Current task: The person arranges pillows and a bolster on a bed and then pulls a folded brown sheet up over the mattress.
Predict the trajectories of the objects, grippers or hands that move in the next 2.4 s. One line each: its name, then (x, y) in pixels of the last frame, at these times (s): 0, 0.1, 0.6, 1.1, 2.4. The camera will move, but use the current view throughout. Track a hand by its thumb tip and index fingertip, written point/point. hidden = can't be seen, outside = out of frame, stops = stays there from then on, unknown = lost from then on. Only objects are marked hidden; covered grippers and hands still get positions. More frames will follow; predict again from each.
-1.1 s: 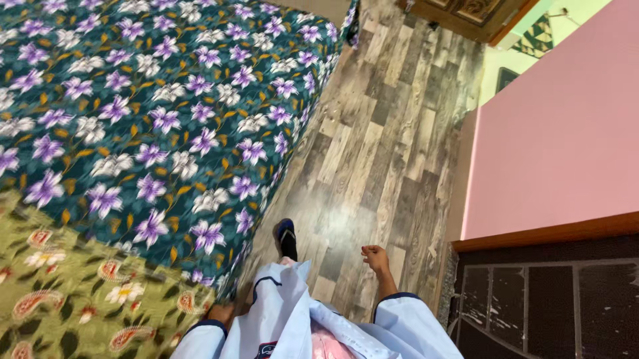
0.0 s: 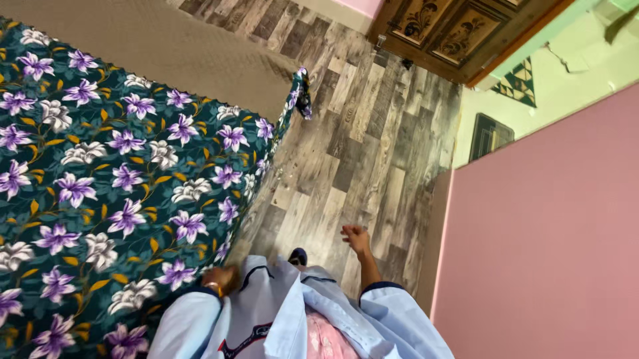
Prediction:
folded brown quilted sheet: (160, 48) (160, 48) (160, 48) (160, 48) (283, 177)
left hand: (243, 263)/(234, 269) (247, 260)/(241, 265) (276, 236)/(277, 240) (302, 245)/(307, 251) (272, 274)/(269, 277)
right hand: (343, 222)/(341, 224) (342, 222)/(339, 223) (337, 215)/(334, 214) (345, 217)/(344, 215) (356, 219)/(361, 223)

